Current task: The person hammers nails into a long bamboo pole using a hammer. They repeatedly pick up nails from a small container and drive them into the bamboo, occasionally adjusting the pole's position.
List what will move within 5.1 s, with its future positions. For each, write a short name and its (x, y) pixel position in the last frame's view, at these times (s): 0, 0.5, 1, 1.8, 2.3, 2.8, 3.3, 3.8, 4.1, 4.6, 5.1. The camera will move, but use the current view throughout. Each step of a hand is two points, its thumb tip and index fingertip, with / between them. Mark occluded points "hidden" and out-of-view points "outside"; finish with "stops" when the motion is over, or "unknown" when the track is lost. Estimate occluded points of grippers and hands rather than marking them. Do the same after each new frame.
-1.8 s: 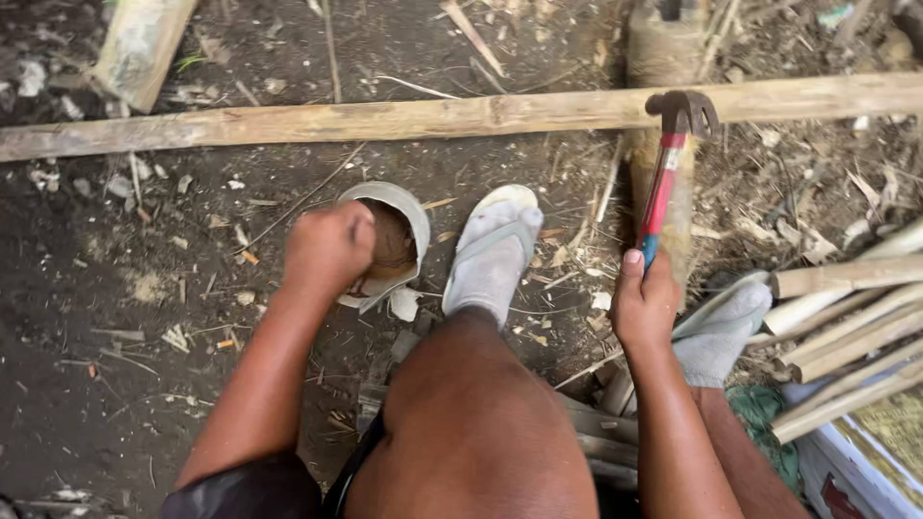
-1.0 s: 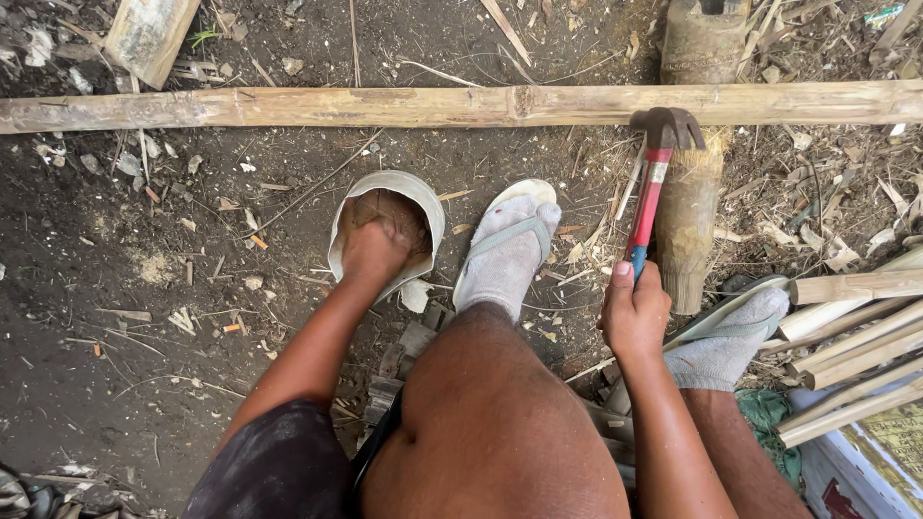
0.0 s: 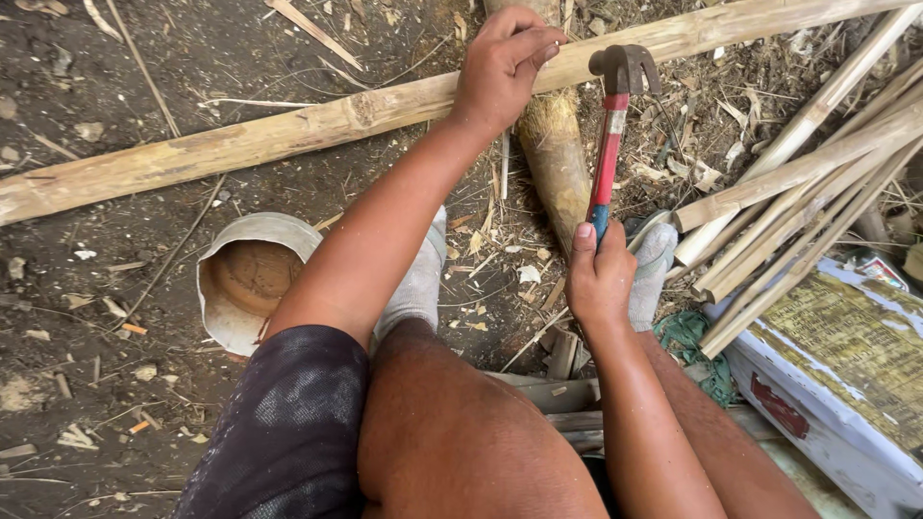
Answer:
red-handled claw hammer: (607, 159) (606, 144) (608, 131) (579, 119) (667, 161) (649, 141) (586, 141) (531, 171) (548, 165) (579, 145) (578, 147)
long tan bamboo pole: (361, 115) (366, 114) (360, 114) (367, 113) (350, 126) (339, 129) (302, 134) (265, 143) (265, 143) (265, 143) (315, 129)
small metal nail: (560, 45) (555, 45) (554, 51) (540, 57) hidden hidden hidden hidden hidden hidden hidden
small metal nail: hidden hidden hidden hidden hidden hidden hidden hidden hidden (345, 248) (543, 59)
left hand: (558, 47)/(565, 33) (558, 37)/(559, 25) (557, 53)/(558, 42) (558, 49)/(557, 39) (483, 113)/(472, 80) (313, 157)/(291, 123) (286, 173)/(259, 146) (292, 278)/(281, 261) (275, 278)/(275, 270) (353, 269)/(352, 229) (545, 48)/(551, 39)
right hand: (584, 223)/(592, 238) (584, 214)/(590, 229) (577, 210)/(584, 221) (568, 204)/(577, 222) (624, 223)/(609, 239) (613, 205)/(605, 222) (569, 205)/(575, 216) (522, 238)/(528, 257) (536, 234)/(537, 254) (565, 211)/(574, 222) (567, 210)/(576, 224)

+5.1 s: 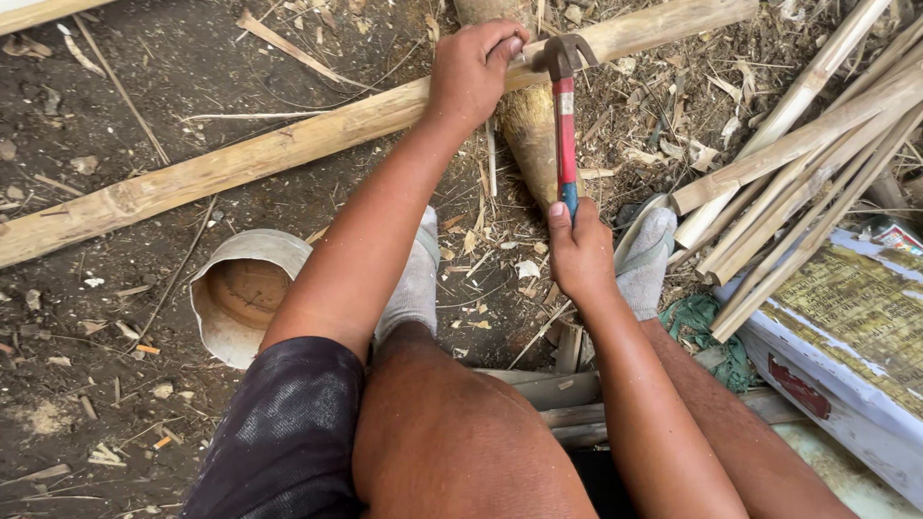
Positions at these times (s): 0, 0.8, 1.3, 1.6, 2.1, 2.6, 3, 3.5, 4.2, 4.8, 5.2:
red-handled claw hammer: (565, 137) (619, 145) (656, 169) (641, 153) (607, 149) (633, 187) (658, 139) (650, 124) stops
long tan bamboo pole: (303, 143) (304, 143) (291, 145) (291, 148) (289, 151) (683, 194) stops
small white plastic nail container: (249, 294) (249, 294) (249, 294) (249, 294) (249, 294) (249, 294) (200, 375) hidden hidden hidden hidden
flat tan bamboo slat: (800, 143) (800, 143) (800, 143) (800, 143) (800, 143) (800, 143) (800, 143) (800, 143) outside (896, 224) (779, 242)
short bamboo slat with pale inner side: (793, 104) (793, 104) (793, 104) (793, 104) (793, 104) (793, 104) (793, 104) (793, 104) (793, 104) (793, 104) (921, 201)
small metal nail: (521, 52) (529, 51) (528, 50) (526, 51) (504, 40) hidden hidden hidden hidden hidden hidden
left hand: (521, 41)/(526, 31) (527, 53)/(529, 48) (523, 52)/(528, 45) (516, 59)/(523, 44) (500, 44)/(508, 24) (385, 281)/(354, 244) (262, 347)/(259, 295) (370, 246)/(370, 203) (835, 445)/(838, 389) (658, 353)/(650, 290) (667, 368)/(661, 293)
right hand: (558, 202)/(569, 215) (587, 232)/(582, 237) (591, 231)/(588, 223) (591, 237)/(586, 229) (575, 216)/(578, 220) (601, 238)/(617, 239) (617, 193)/(659, 176) (700, 202)/(720, 196) (707, 163)/(697, 166) (620, 216)/(642, 221) (665, 211)/(701, 204)

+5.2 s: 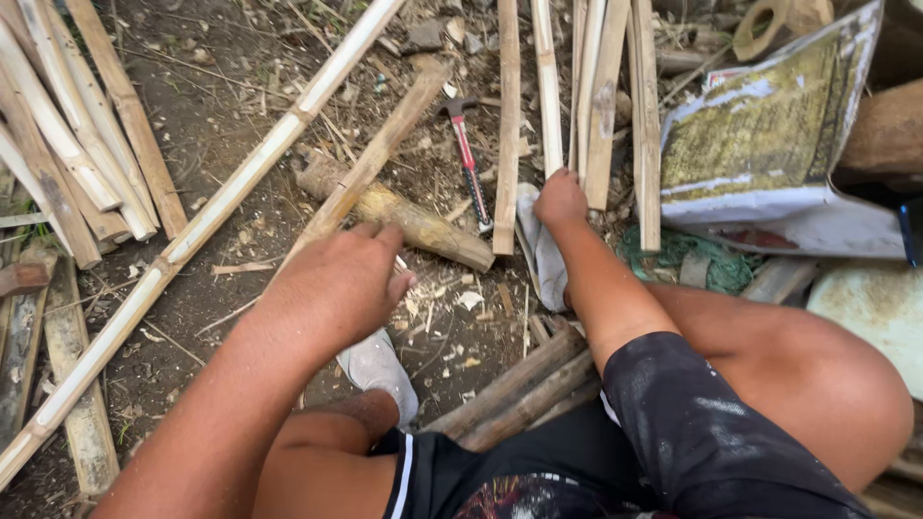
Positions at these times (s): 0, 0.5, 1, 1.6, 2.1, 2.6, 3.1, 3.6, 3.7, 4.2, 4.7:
long tan bamboo pole: (335, 209) (335, 209) (335, 209) (244, 350) (181, 358) outside outside outside outside outside outside
short bamboo slat with pale inner side: (548, 87) (546, 83) (503, 111) (507, 122) (508, 103) (325, 277) (311, 310) hidden hidden hidden (273, 372)
small metal nail: hidden hidden hidden hidden hidden hidden hidden (81, 417) (139, 428) (228, 415) (311, 496)
left hand: (411, 279)/(389, 244) (397, 264)/(375, 237) (381, 217)/(354, 175) (334, 222)/(310, 208) (302, 213)/(275, 198) (133, 339)/(33, 291) (223, 398)/(92, 334) (188, 481)/(15, 412) (214, 481)/(78, 419) (271, 469)/(192, 416) outside/(264, 474)
right hand: (540, 195)/(563, 171) (546, 155)/(540, 152) (495, 193)/(484, 169) (506, 151)/(523, 141) (605, 58)/(583, 69) (264, 291)/(295, 294) (219, 339)/(196, 313) (220, 365)/(168, 292) (238, 408)/(196, 341) (309, 400)/(298, 340) (290, 407)/(317, 395)

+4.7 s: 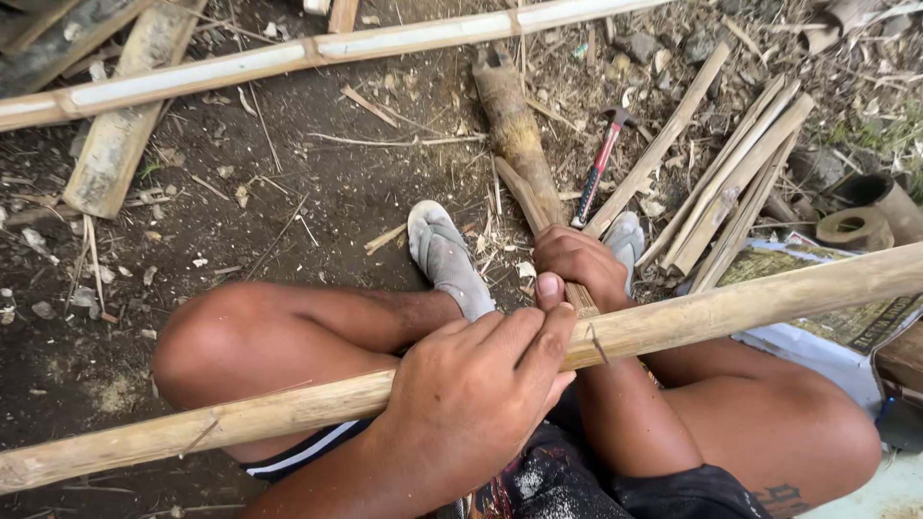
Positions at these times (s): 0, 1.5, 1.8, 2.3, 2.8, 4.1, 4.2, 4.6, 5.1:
red-handled claw hammer: (600, 161) (600, 161) (600, 161) (606, 152) (612, 157) (851, 293) (815, 284) (698, 382) (655, 364)
long tan bamboo pole: (389, 392) (444, 377) (442, 376) (602, 331) (598, 320) (391, 268) (394, 276) (419, 322) (431, 364)
short bamboo slat with pale inner side: (545, 231) (579, 220) (582, 223) (575, 229) stops
small metal nail: (597, 346) (658, 341) (651, 337) (591, 341) (589, 328) (602, 185) (599, 192) (609, 259) (637, 321)
left hand: (565, 384)/(567, 307) (620, 380)/(627, 297) (615, 378)/(616, 298) (577, 372)/(597, 296) (574, 361)/(585, 285) (561, 247)/(537, 210) (560, 252)/(537, 216) (564, 307)/(543, 269) (569, 333)/(560, 325)
right hand: (541, 266)/(547, 271) (584, 275)/(584, 278) (576, 275)/(577, 273) (582, 189)/(589, 177) (590, 181)/(593, 185) (840, 371)/(868, 329) (823, 360)/(842, 319) (685, 398)/(672, 402) (657, 374)/(664, 342)

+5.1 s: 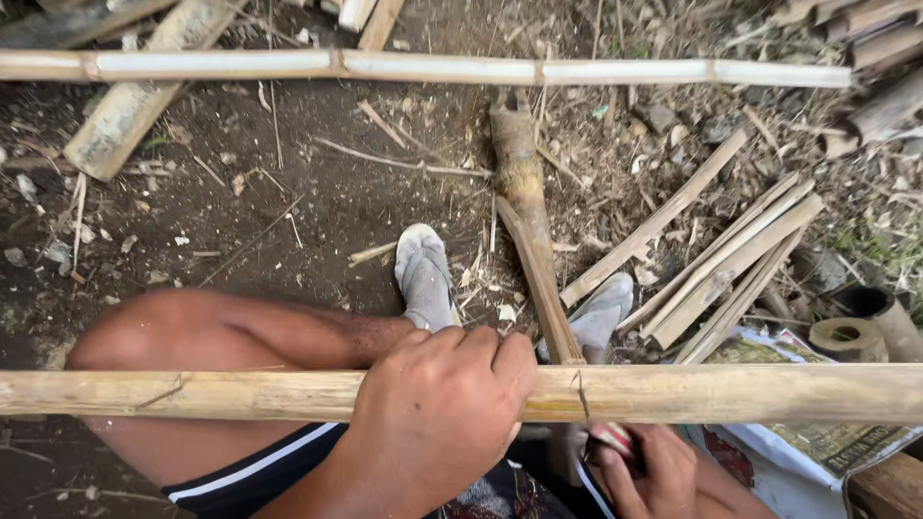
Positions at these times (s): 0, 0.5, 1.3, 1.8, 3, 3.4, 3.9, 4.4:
red-handled claw hammer: (611, 440) (626, 510) (512, 421) (517, 428) (853, 348) (708, 295) (875, 357) outside
long tan bamboo pole: (361, 395) (353, 357) (343, 372) (351, 381) (345, 298) (342, 296) stops
small metal nail: (581, 394) (570, 325) (567, 327) (571, 342) (557, 255) (556, 249) stops
left hand: (510, 391)/(500, 381) (508, 370)/(495, 323) (546, 380)/(568, 301) (551, 400)/(571, 312) (485, 292)/(480, 262) (482, 291)/(475, 267) (483, 281)/(480, 263) (484, 282)/(484, 258)
right hand: (612, 451)/(626, 418) outside/(643, 487) (508, 438)/(528, 414) (522, 460)/(540, 426) (865, 496)/(922, 512) (757, 420)/(797, 415) outside/(894, 514) unknown

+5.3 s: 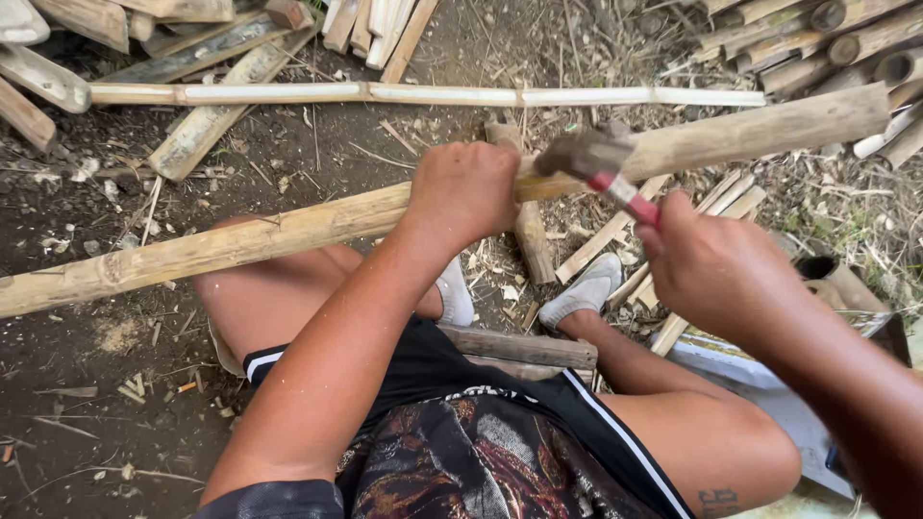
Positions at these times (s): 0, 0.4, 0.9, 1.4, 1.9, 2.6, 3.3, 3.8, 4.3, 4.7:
red-handled claw hammer: (642, 211) (657, 212) (710, 214) (687, 204) (653, 183) (597, 149) (618, 131) (669, 219) (646, 233) (626, 224)
long tan bamboo pole: (397, 208) (405, 220) (402, 276) (357, 266) (342, 189) (350, 201) (401, 177) (399, 163) stops
short bamboo slat with pale inner side: hidden hidden (524, 201) (548, 192) (506, 181) (506, 181) (506, 181) hidden hidden hidden
left hand: (495, 195)/(494, 178) (503, 211)/(500, 189) (536, 272)/(523, 226) (533, 231)/(528, 188) (232, 328)/(232, 322) (256, 314)/(249, 308) (525, 135)/(531, 122) (528, 118)/(531, 106) (541, 131)/(541, 118) (539, 129)/(542, 119)
right hand: (653, 228)/(680, 225) (669, 246)/(696, 244) (645, 241)/(686, 212) (626, 232)/(675, 200) (547, 185)/(563, 189) (554, 166)/(560, 149) (581, 133)/(596, 124) (649, 245)/(658, 226) (613, 261)/(626, 242) (606, 256)/(623, 247)

